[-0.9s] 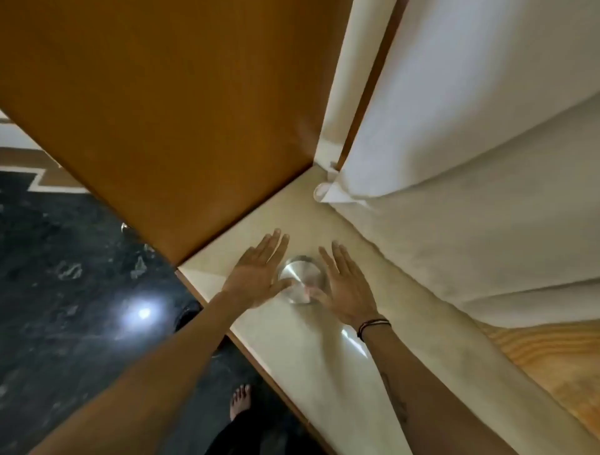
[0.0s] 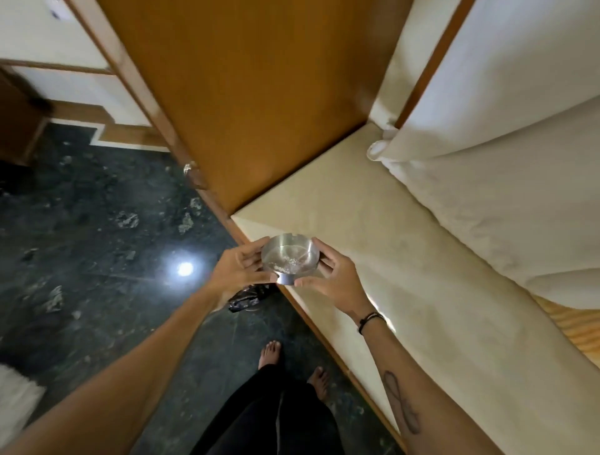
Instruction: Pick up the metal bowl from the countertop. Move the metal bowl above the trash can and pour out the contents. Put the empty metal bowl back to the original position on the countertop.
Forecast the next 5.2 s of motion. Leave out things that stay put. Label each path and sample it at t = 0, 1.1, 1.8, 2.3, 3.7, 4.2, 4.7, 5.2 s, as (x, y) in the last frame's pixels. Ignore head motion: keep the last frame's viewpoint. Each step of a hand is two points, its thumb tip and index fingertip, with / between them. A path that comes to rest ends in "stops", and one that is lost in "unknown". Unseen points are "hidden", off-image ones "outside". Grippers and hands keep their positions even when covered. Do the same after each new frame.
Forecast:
round metal bowl: (290, 257) (229, 280) (243, 279) (249, 279) (242, 287) (231, 284) (200, 228) (340, 217)
left hand: (273, 284)/(272, 242) (218, 275)/(220, 276) (230, 268)/(236, 275) (231, 271)/(240, 277) (227, 276)/(236, 281) (218, 268)/(226, 276) (179, 200)/(213, 224) (318, 256)/(342, 194)
right hand: (296, 286)/(306, 241) (242, 276)/(239, 278) (240, 289)/(241, 265) (233, 296)/(228, 272) (240, 302)/(235, 277) (243, 270)/(245, 283) (198, 223)/(217, 235) (338, 259)/(375, 197)

